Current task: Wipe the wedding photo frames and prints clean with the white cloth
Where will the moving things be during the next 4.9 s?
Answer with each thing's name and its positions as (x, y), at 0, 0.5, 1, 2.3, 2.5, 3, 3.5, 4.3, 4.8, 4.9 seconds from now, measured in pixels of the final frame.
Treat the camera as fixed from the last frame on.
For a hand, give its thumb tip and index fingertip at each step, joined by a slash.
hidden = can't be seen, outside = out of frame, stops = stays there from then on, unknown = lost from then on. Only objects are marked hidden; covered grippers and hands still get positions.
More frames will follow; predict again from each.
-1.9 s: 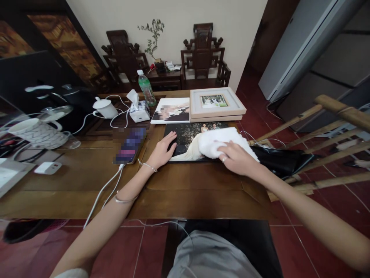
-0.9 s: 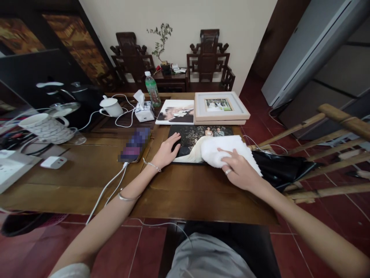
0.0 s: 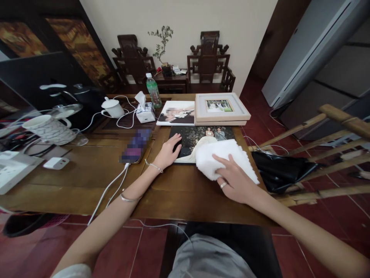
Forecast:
white cloth: (224, 158) (212, 130) (213, 154) (208, 154) (203, 138) (203, 144) (210, 137) (213, 140) (189, 126) (197, 126)
right hand: (219, 178)/(212, 182) (203, 136)/(200, 140) (208, 173)/(200, 175) (202, 174)/(196, 176) (194, 150)/(189, 148) (194, 160)/(189, 160) (199, 147)/(195, 147) (205, 149)/(201, 153) (179, 127)/(175, 129) (188, 129)/(184, 132)

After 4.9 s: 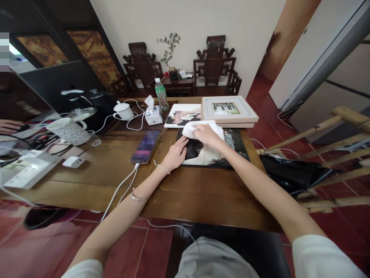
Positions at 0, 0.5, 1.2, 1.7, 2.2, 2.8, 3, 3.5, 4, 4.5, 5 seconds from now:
white cloth: (203, 129) (237, 149) (230, 134) (232, 138) (231, 159) (219, 130) (222, 143) (216, 144) (212, 134) (217, 158) (208, 129)
right hand: (194, 131)/(190, 134) (238, 160)/(231, 165) (228, 136)/(228, 141) (227, 142)/(224, 148) (224, 170)/(218, 174) (211, 132)/(208, 136) (213, 151)/(210, 155) (207, 150)/(204, 155) (202, 138)/(199, 143) (209, 172)/(206, 177) (197, 134)/(195, 137)

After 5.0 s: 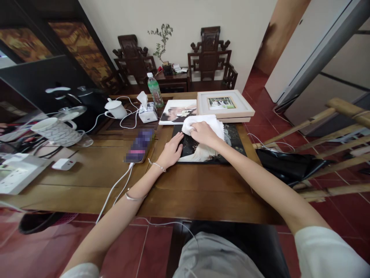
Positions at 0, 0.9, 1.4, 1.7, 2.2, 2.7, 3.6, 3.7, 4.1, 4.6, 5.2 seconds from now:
white cloth: (204, 125) (210, 131) (204, 154) (218, 135) (192, 126) (232, 133) (227, 125) (227, 125) (233, 157) (219, 131) (215, 147)
left hand: (182, 145)/(186, 136) (182, 141)/(184, 134) (173, 134)/(178, 128) (183, 141)/(186, 137) stops
right hand: (193, 130)/(191, 134) (200, 138)/(199, 143) (203, 168)/(201, 174) (213, 138)/(214, 144) (184, 126)/(181, 129) (230, 140)/(229, 145) (222, 127)/(220, 133) (222, 128)/(221, 133) (231, 170)/(224, 174) (213, 134)/(213, 140) (207, 160)/(202, 162)

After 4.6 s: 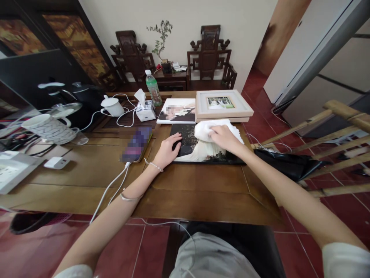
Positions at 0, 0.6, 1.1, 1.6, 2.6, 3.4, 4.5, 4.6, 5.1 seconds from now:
white cloth: (217, 130) (214, 147) (207, 131) (207, 142) (194, 146) (189, 125) (226, 132) (226, 127) (230, 141)
left hand: (181, 143)/(184, 139) (180, 142)/(184, 137) (181, 142)/(183, 137) (180, 142)/(184, 137) (170, 136)/(177, 127) (183, 144)/(185, 137) unknown
right hand: (211, 133)/(211, 140) (205, 160)/(200, 162) (198, 136)/(196, 142) (196, 152)/(193, 154) (187, 163)/(184, 168) (181, 124)/(179, 126) (222, 134)/(221, 141) (221, 128)/(220, 134) (223, 149)/(221, 155)

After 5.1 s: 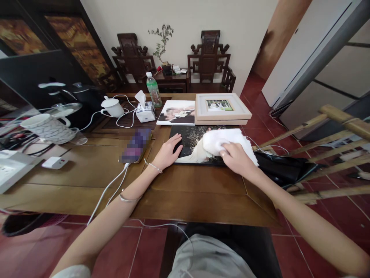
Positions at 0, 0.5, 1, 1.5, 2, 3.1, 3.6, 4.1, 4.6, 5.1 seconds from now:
white cloth: (228, 144) (217, 140) (208, 145) (229, 135) (214, 157) (211, 155) (192, 128) (228, 131) (233, 162) (224, 128)
left hand: (183, 146)/(184, 138) (183, 146)/(184, 138) (180, 144)/(184, 138) (181, 145)/(184, 138) (180, 145)/(184, 138) (180, 141)/(180, 131) (182, 145)/(185, 140) stops
right hand: (222, 151)/(219, 156) (209, 143)/(209, 151) (199, 155)/(197, 159) (222, 137)/(222, 144) (209, 168)/(207, 175) (210, 169)/(207, 174) (184, 128)/(181, 130) (226, 132)/(223, 137) (230, 175)/(225, 180) (219, 129)/(217, 135)

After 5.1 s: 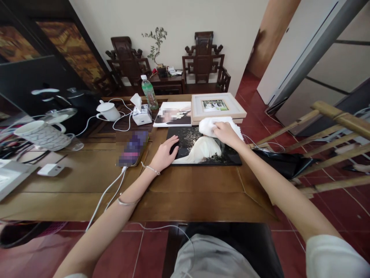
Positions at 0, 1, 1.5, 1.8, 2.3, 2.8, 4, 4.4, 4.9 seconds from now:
white cloth: (220, 127) (222, 130) (222, 152) (214, 129) (222, 159) (210, 128) (203, 137) (208, 150) (193, 141)
left hand: (179, 147)/(182, 141) (179, 146)/(182, 141) (179, 146)/(182, 141) (179, 146)/(182, 141) (179, 146)/(182, 141) (179, 147)/(182, 141) (178, 146)/(180, 136) (178, 146)/(179, 137) (169, 138)/(173, 129)
right hand: (215, 129)/(213, 135) (216, 133)/(215, 139) (217, 161)/(218, 168) (208, 132)/(209, 138) (218, 173)/(214, 179) (201, 129)/(200, 135) (194, 145)/(192, 148) (202, 158)/(201, 164) (180, 151)/(181, 156)

